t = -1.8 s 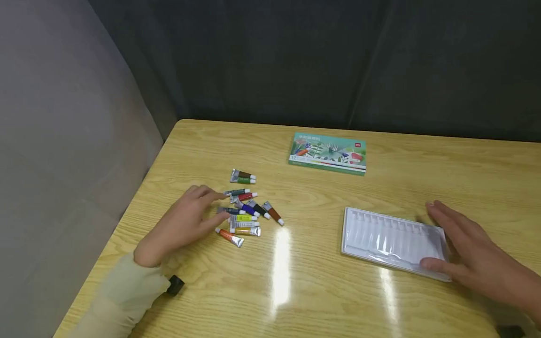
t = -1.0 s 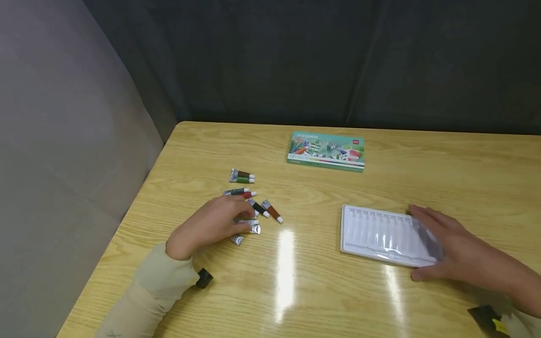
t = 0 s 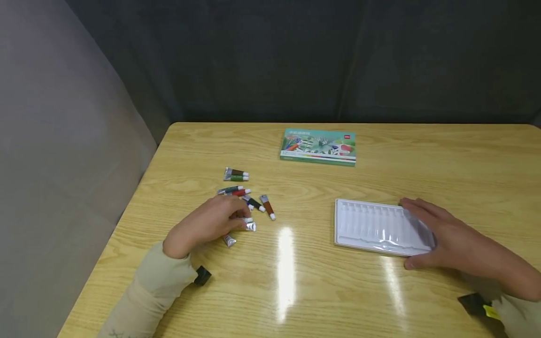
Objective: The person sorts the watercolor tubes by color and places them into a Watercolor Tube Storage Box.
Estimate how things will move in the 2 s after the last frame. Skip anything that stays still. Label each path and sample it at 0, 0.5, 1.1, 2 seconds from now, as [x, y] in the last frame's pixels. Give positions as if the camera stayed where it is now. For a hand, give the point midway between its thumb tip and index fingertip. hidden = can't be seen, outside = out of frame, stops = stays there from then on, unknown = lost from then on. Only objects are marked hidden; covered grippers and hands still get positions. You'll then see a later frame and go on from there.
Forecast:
left hand: [258, 220] [258, 220] [260, 218] [320, 207]

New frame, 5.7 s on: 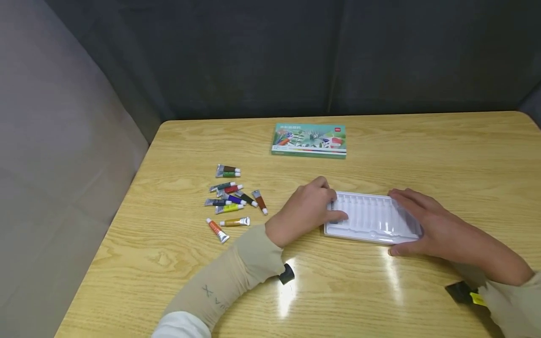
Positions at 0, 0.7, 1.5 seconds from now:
left hand: [346, 210] [345, 207] [309, 193]

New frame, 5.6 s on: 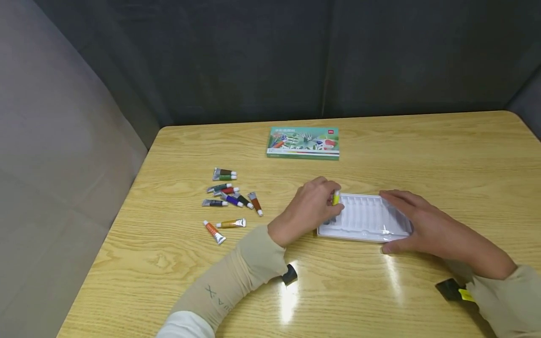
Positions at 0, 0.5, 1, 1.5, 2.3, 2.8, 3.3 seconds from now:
lemon yellow paint tube: [336, 201] [334, 205] [331, 206] [328, 209] stops
left hand: [346, 197] [345, 200] [344, 205] [340, 210] [336, 215] [336, 214] [324, 204]

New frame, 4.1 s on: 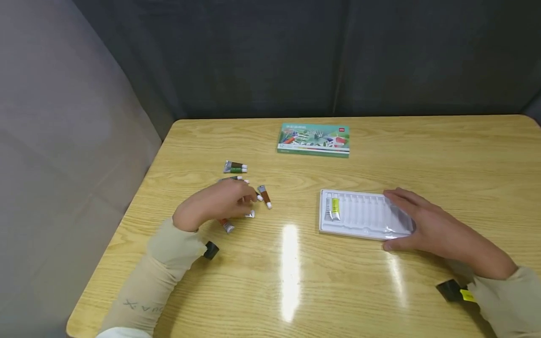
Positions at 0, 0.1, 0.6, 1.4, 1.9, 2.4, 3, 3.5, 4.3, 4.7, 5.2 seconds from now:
ochre paint tube: [248, 215] [248, 215] [252, 214] [319, 201] [343, 205] [346, 211] [348, 215] [348, 210] [347, 212] stops
left hand: [264, 206] [257, 212] [264, 214] [326, 202] [350, 204] [357, 212] [354, 216] [354, 206] [349, 207] [349, 209] [351, 214]

